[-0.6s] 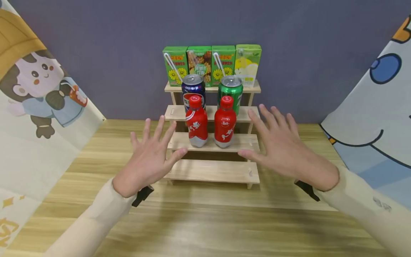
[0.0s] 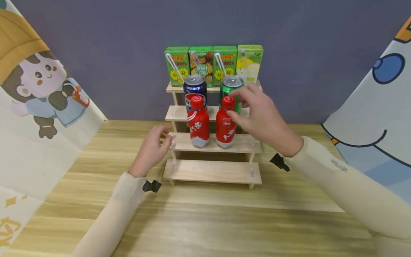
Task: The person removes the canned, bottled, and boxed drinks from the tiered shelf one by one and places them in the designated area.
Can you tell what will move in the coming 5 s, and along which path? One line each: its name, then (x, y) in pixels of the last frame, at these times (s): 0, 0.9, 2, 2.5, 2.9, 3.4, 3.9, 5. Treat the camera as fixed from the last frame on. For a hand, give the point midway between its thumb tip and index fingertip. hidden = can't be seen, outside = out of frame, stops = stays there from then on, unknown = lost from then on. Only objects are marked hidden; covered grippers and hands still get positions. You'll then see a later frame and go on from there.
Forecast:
pale green and yellow drink carton: (249, 64) (249, 64) (247, 66) (248, 66) (259, 64) (287, 69) (282, 100) (263, 125)
left hand: (172, 133) (175, 139) stops
right hand: (231, 106) (237, 80) (254, 49) (255, 50) (267, 48) (300, 53) (291, 89) (268, 118)

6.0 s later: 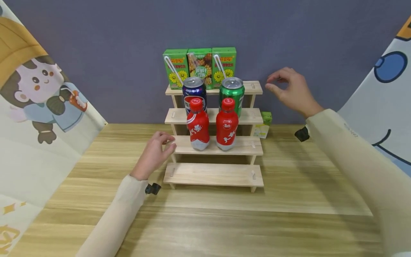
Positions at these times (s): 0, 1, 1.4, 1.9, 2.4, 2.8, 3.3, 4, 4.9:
green chrysanthemum tea carton: (224, 66) (224, 67) (225, 66) (249, 63) (287, 69) (299, 95) (287, 118) (279, 126) (276, 125)
right hand: (270, 84) (228, 55) (231, 58) (256, 52) (299, 56) (309, 86) (295, 112) (288, 121) (286, 115)

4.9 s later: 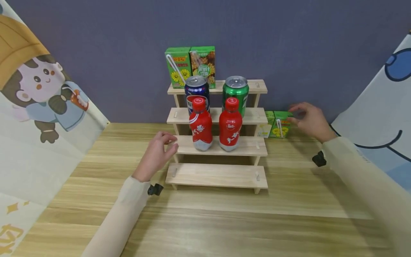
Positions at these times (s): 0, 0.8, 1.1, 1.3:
right hand: (291, 115) (267, 70) (246, 61) (234, 52)

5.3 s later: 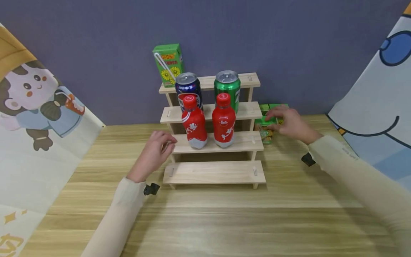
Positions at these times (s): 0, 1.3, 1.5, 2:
right hand: (270, 125) (270, 95) (261, 62) (196, 45)

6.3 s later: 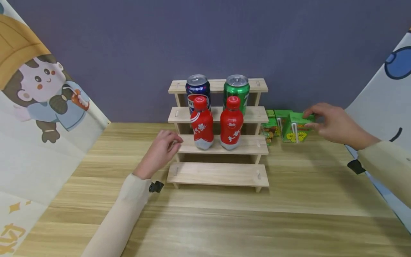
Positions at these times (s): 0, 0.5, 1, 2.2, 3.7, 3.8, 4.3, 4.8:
green chrysanthemum tea carton: (298, 128) (290, 134) (285, 133) (290, 124) stops
green soda can: (236, 94) (236, 94) (236, 94) (236, 93) (287, 133) (283, 136) (273, 143) (273, 143)
right hand: (308, 123) (298, 130) (294, 129) (245, 89) (296, 129) (290, 134) (277, 142) (277, 141)

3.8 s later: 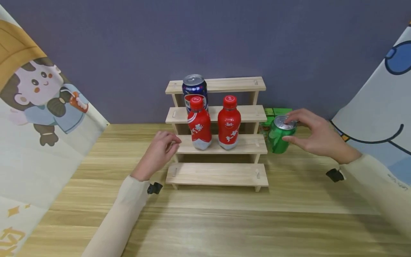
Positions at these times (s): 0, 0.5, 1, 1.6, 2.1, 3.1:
green soda can: (281, 135) (271, 142) stops
right hand: (289, 132) (276, 141) (275, 140) (283, 122) (267, 101) (205, 82)

